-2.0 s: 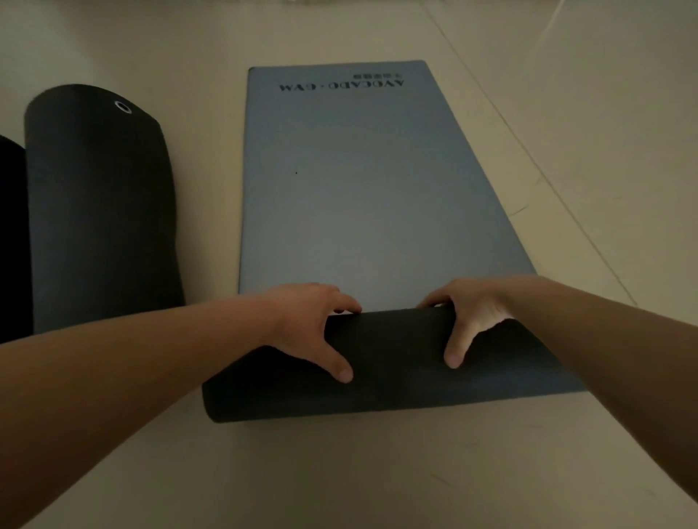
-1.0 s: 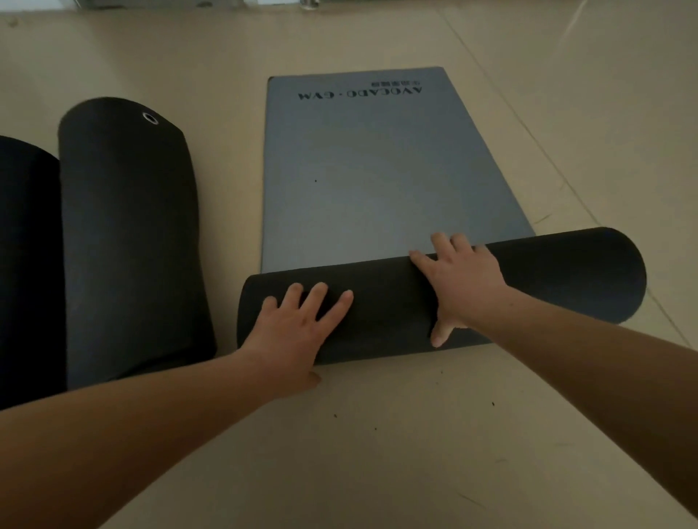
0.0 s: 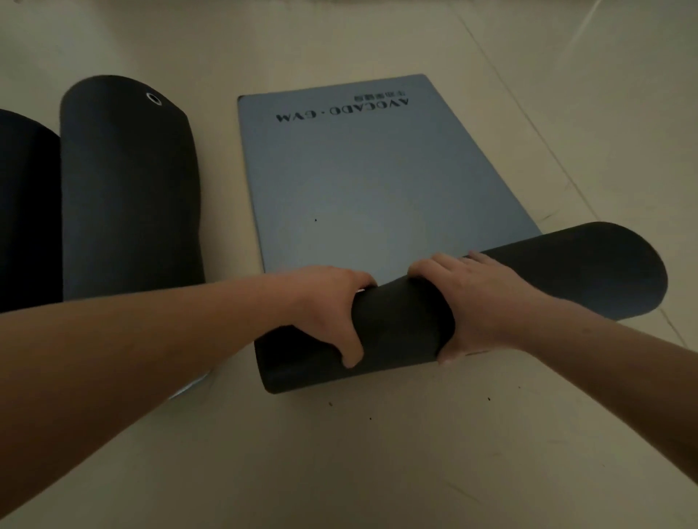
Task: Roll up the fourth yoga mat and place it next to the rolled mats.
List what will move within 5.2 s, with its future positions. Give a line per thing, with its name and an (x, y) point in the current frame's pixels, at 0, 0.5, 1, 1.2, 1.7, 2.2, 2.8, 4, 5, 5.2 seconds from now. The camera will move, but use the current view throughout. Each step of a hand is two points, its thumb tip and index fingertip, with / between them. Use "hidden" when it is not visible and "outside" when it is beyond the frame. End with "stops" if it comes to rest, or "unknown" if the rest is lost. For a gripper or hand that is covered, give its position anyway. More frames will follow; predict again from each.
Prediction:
black and blue yoga mat with lettering: (414, 273) (401, 257) (395, 239) (393, 236) (408, 249) (419, 263) (403, 238) (397, 230) (417, 245) (396, 239)
left hand: (357, 359)/(375, 298) (334, 306)/(332, 273) (317, 327)/(310, 240) (307, 339)/(313, 246) (340, 356)/(350, 269) (340, 338)/(333, 281) (330, 364)/(316, 266) (363, 357)/(328, 289) (410, 385)/(391, 346) (366, 381)/(340, 322)
right hand: (434, 369)/(403, 276) (386, 292)/(377, 227) (375, 323)/(358, 220) (369, 311)/(350, 215) (411, 328)/(369, 244) (418, 294)/(395, 246) (389, 334)/(353, 237) (338, 287)/(344, 238) (383, 281)/(382, 248) (366, 282)/(344, 255)

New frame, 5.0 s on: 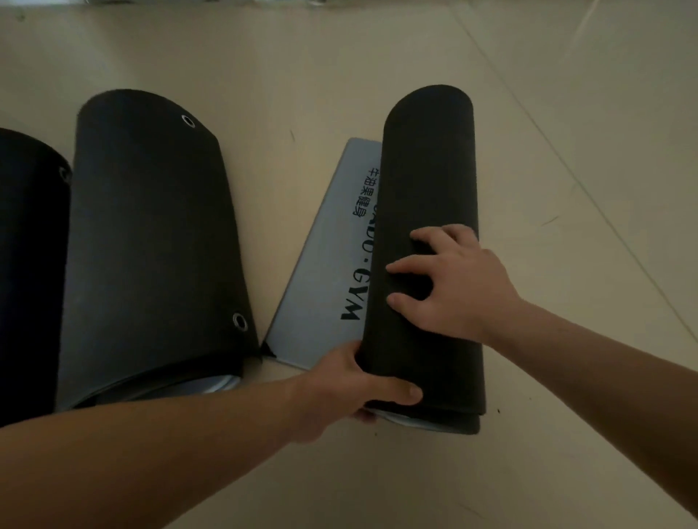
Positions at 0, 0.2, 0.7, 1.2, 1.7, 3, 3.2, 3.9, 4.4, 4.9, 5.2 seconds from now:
black and blue yoga mat with lettering: (420, 256) (400, 250) (379, 246) (359, 246) (346, 244) (287, 232) (289, 238) (314, 235) (329, 232) (335, 229) (341, 234)
left hand: (416, 404)/(396, 360) (370, 401)/(342, 336) (279, 353)/(246, 309) (238, 351)/(248, 322) (302, 340)/(275, 291) (211, 298)/(213, 269) (217, 298)/(211, 269) (222, 290)/(222, 265) (241, 293)/(247, 267) (253, 294)/(259, 266) (262, 286)/(270, 256)
right hand: (385, 295)/(384, 259) (368, 295)/(345, 268) (323, 300)/(328, 254) (317, 280)/(304, 246) (302, 264)/(291, 213) (209, 321)/(219, 263) (225, 300)/(245, 240) (278, 289)/(301, 238) (306, 280)/(333, 233) (328, 270)/(346, 234) (349, 254)/(359, 232)

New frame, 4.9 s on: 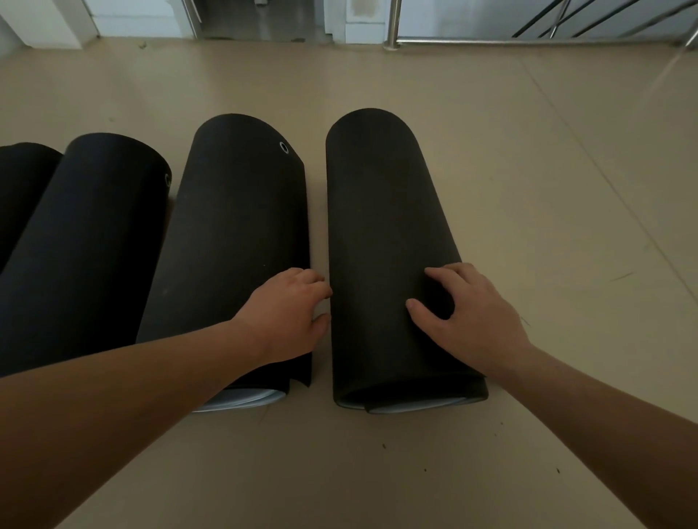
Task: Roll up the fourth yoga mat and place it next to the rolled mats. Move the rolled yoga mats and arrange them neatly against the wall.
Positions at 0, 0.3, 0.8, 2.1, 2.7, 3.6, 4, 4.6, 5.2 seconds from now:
black and blue yoga mat with lettering: (393, 256) (398, 262) (400, 275) (400, 275) (400, 275) (400, 275) hidden hidden hidden
left hand: (334, 310)/(339, 283) (343, 303)/(350, 276) (388, 280)/(394, 262) unknown
right hand: (410, 297)/(426, 265) (433, 285)/(440, 265) (461, 284)/(463, 274) unknown

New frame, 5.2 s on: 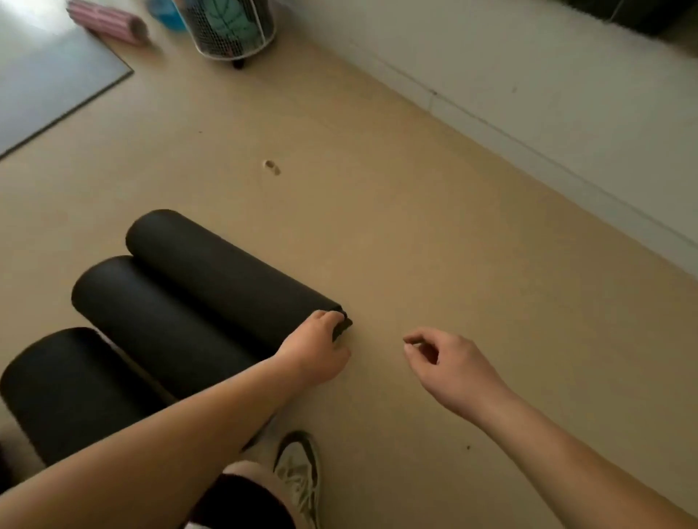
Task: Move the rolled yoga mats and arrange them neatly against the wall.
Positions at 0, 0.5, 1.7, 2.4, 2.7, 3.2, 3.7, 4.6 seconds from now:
rolled black yoga mat: (234, 278) (244, 281) (368, 257) (418, 280) (457, 315) (445, 341) (460, 331) (460, 341)
left hand: (351, 343)/(345, 310) (312, 316)/(311, 297) (373, 299)/(345, 265) (401, 341)/(388, 288) (356, 334)/(375, 304) (343, 332)/(319, 264) (370, 311)/(345, 261) (369, 295)/(351, 275)
right hand: (405, 346)/(401, 347) (345, 335)/(339, 304) (387, 379)/(392, 322) (415, 322)/(396, 276) (404, 345)/(388, 279) (382, 350)/(377, 291) (410, 335)/(410, 278) (394, 344)/(395, 285)

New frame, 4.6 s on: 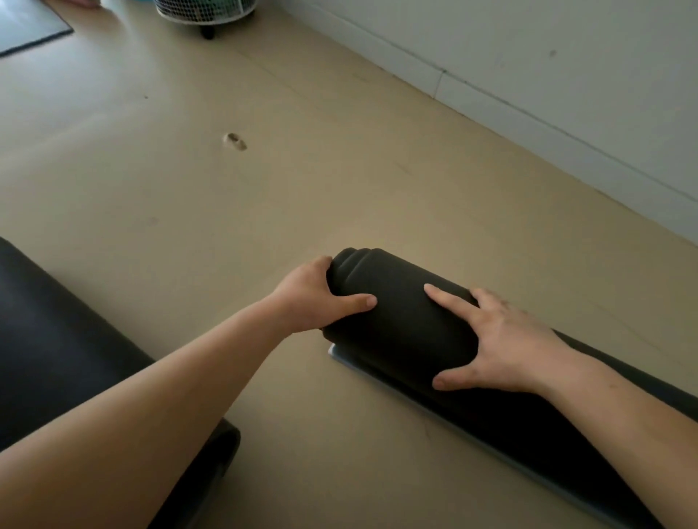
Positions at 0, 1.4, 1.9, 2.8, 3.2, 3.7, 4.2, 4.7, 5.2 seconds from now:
rolled black yoga mat: (513, 382) (573, 408) (641, 433) (643, 443) outside outside outside outside outside
left hand: (376, 298)/(343, 268) (413, 345)/(396, 299) (446, 356)/(436, 295) (466, 424)/(536, 365) (569, 425)/(671, 378) outside outside outside outside
right hand: (426, 386)/(423, 280) (449, 411)/(453, 296) (510, 425)/(500, 309) (643, 528)/(673, 382) outside outside outside outside outside

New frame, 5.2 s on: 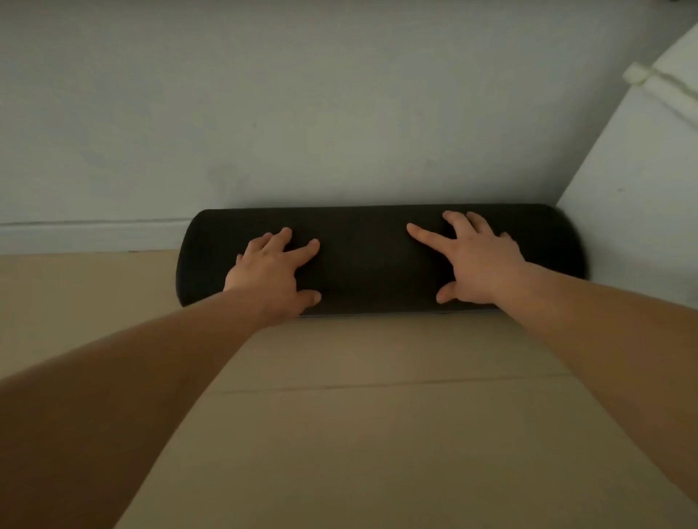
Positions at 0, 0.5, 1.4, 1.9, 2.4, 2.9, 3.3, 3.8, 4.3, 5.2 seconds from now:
left hand: (320, 292)/(317, 232) (240, 391)/(244, 321) unknown
right hand: (432, 297)/(409, 216) (415, 323)/(387, 254) unknown

